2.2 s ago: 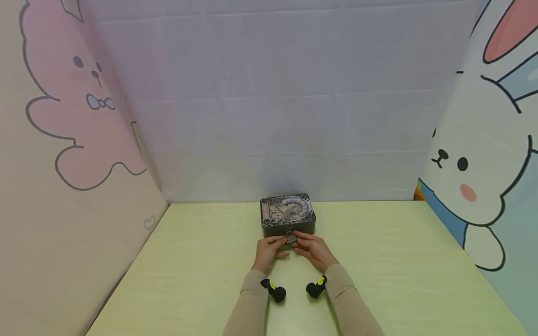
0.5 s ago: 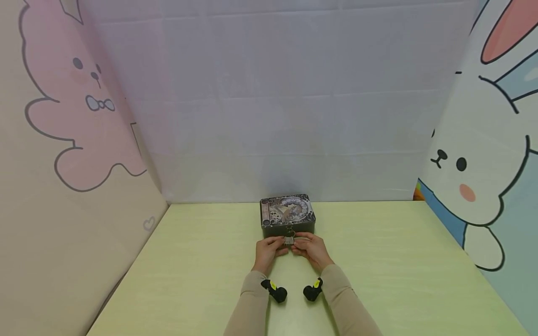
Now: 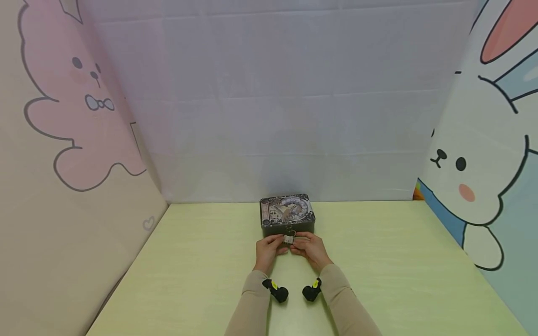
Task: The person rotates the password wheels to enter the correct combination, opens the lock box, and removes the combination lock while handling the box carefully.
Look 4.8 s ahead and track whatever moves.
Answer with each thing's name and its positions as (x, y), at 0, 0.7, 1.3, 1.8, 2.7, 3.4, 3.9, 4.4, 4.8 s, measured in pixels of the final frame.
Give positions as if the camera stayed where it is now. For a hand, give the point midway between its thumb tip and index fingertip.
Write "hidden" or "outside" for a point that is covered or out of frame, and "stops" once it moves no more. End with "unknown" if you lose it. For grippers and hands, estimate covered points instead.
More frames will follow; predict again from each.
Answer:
small silver combination padlock: (289, 239) (290, 239) (291, 240) (294, 242) (304, 246) (312, 262) (315, 276) (319, 295) (323, 313)
left hand: (283, 236) (285, 237) (285, 238) (288, 239) (298, 244) (305, 259) (309, 274) (314, 294) (317, 311)
right hand: (293, 239) (294, 239) (296, 239) (299, 239) (309, 241) (316, 255) (319, 269) (322, 290) (326, 307)

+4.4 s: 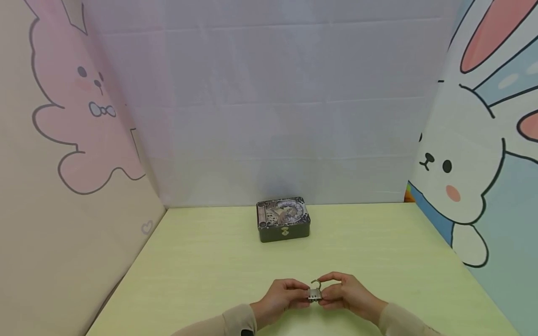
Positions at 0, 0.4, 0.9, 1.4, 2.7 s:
small silver combination padlock: (314, 293) (318, 310) (321, 328) (321, 330) hidden
left hand: (309, 292) (312, 309) (311, 327) (312, 333) unknown
right hand: (317, 287) (321, 304) (322, 323) (323, 329) unknown

